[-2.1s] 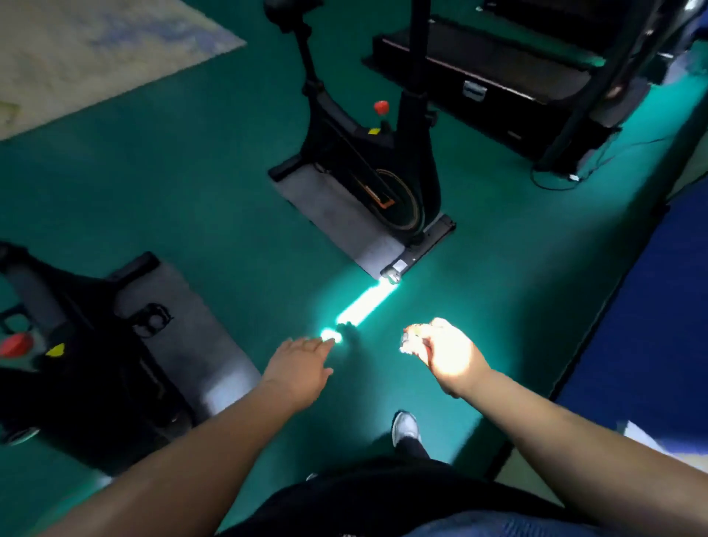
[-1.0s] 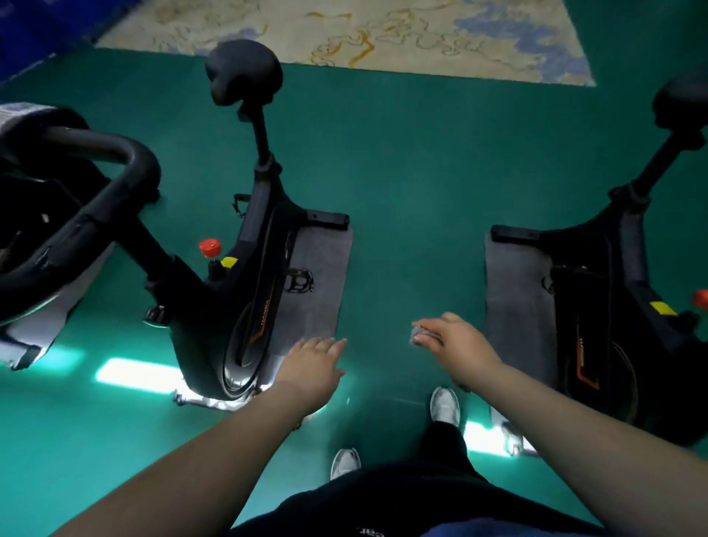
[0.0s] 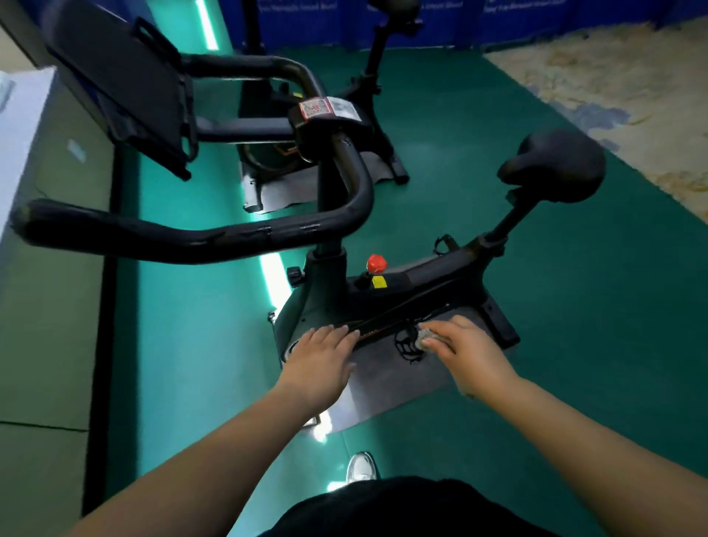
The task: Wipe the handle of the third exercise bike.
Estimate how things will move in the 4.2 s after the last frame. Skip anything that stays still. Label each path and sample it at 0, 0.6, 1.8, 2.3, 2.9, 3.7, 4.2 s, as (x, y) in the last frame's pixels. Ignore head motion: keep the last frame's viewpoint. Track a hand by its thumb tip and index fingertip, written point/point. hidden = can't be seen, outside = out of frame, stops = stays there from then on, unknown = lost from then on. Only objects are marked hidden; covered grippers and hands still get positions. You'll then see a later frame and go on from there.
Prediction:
gray cleaning cloth: (428, 338) (399, 161) (187, 213) (129, 208) (147, 215) (92, 201) (148, 213)
left hand: (354, 357)/(357, 323) (367, 250)/(369, 219) (36, 210)/(5, 179) (17, 247)/(2, 203) (29, 254)/(11, 208) (37, 258)/(12, 209) (40, 253)/(15, 207)
right hand: (425, 337)/(419, 323) (387, 154)/(369, 138) (180, 238)/(167, 218) (124, 227)/(122, 209) (139, 236)/(138, 217) (96, 204)/(72, 219) (151, 217)/(138, 231)

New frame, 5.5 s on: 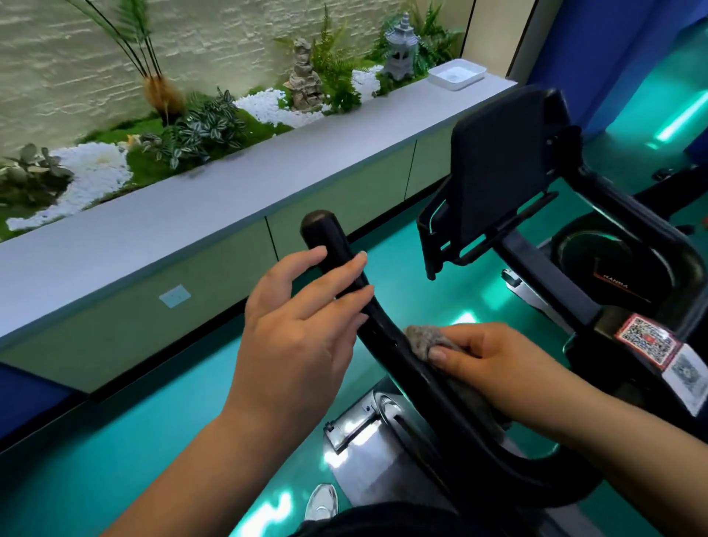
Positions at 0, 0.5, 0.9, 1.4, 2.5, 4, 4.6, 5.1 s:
gray cleaning cloth: (434, 349) (463, 384) (484, 406) (529, 442) (466, 395) (391, 358) (368, 319) (394, 353)
left hand: (362, 308)/(364, 286) (369, 326)/(370, 306) (392, 347)/(397, 326) (371, 339)/(377, 303) (347, 309)/(357, 277) (308, 294)/(329, 261) (309, 287)/(330, 253) (301, 294)/(322, 247)
right hand: (419, 354)/(402, 353) (446, 390)/(441, 398) (471, 408)/(490, 428) (536, 455)/(504, 449) (451, 409)/(459, 393) (386, 373)/(379, 352) (364, 321)/(355, 302) (393, 358)/(374, 336)

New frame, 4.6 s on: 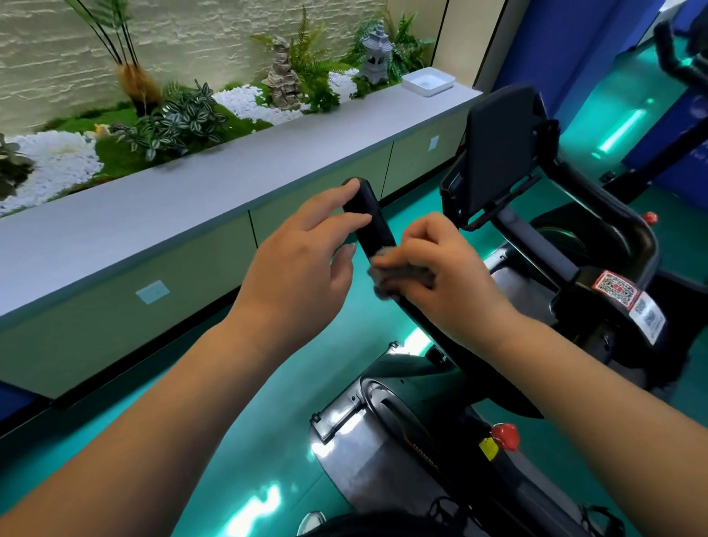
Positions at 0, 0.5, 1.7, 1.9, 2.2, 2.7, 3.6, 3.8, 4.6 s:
gray cleaning cloth: (395, 277) (421, 302) (489, 379) (530, 391) (541, 402) (555, 393) (607, 351) (589, 344) (599, 380)
left hand: (346, 247)/(363, 217) (340, 252)/(357, 211) (453, 384)/(451, 347) (473, 382)/(458, 346) (491, 380)/(476, 348) (499, 377)/(481, 347) stops
right hand: (391, 278)/(383, 262) (418, 309)/(405, 287) (483, 384)/(468, 366) (525, 397)/(503, 379) (542, 410)/(519, 378) (553, 395)/(548, 364) (612, 349)/(617, 320) (604, 340)/(588, 328) (611, 369)/(625, 375)

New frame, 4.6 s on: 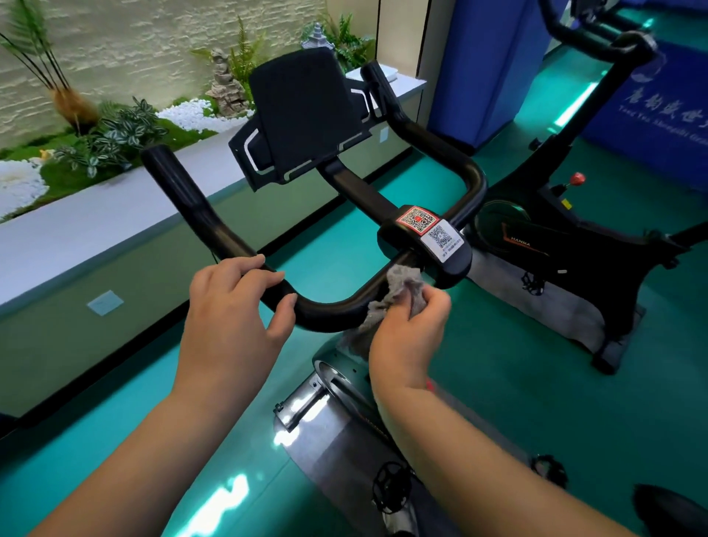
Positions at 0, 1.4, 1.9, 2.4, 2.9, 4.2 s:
gray cleaning cloth: (393, 297) (402, 301) (343, 365) (306, 390) (267, 393) (261, 398)
left hand: (287, 299)/(276, 278) (285, 298)/(275, 278) (283, 296)/(272, 277) (280, 301)/(273, 273) (281, 377)/(275, 390) (283, 413)/(263, 372)
right hand: (405, 287)/(410, 288) (416, 274)/(408, 285) (368, 315)/(358, 327) (312, 351)/(310, 348) (272, 401)/(262, 364) (275, 404)/(271, 380)

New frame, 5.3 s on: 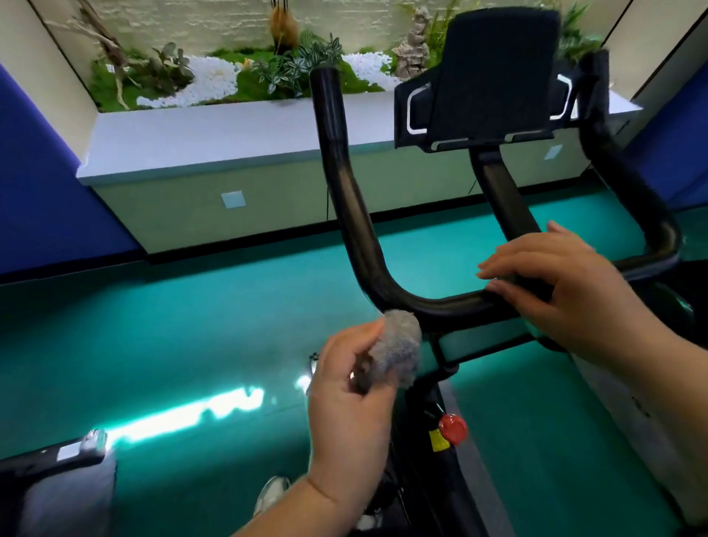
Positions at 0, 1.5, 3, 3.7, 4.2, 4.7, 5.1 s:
gray cleaning cloth: (392, 349) (438, 353) (324, 227) (333, 144) (345, 150) (358, 174) (380, 237)
left hand: (401, 353)/(385, 315) (443, 347)/(440, 333) (327, 226)/(330, 208) (322, 148)/(320, 110) (344, 133)/(353, 136) (332, 185)/(353, 152) (362, 243)/(380, 212)
right hand: (485, 280)/(483, 277) (500, 283)/(494, 285) (365, 219)/(356, 191) (368, 222)/(359, 194) (425, 222)/(416, 200) (490, 240)/(477, 225) (489, 242)/(475, 235)

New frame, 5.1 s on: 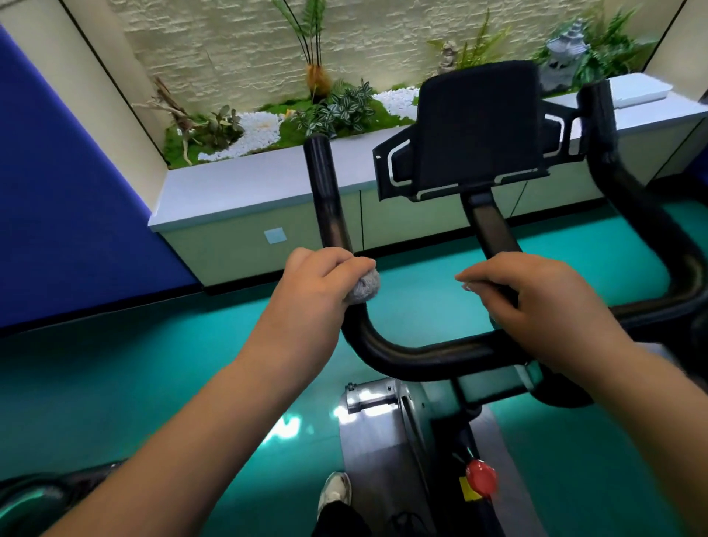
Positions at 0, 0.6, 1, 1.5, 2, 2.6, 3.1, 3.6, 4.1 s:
gray cleaning cloth: (363, 286) (402, 349) (505, 347) (474, 359) (475, 352) (368, 350) (288, 379) outside outside
left hand: (345, 292)/(363, 262) (380, 358)/(399, 315) (514, 367)/(493, 328) (468, 372)/(477, 336) (469, 370)/(481, 329) (347, 362)/(374, 327) (283, 383)/(278, 374) outside outside
right hand: (474, 287)/(459, 280) (521, 291)/(497, 284) (524, 290)/(496, 281) (526, 289)/(496, 280) (524, 287)/(497, 279) (521, 288)/(496, 283) (373, 366)/(360, 334) outside outside

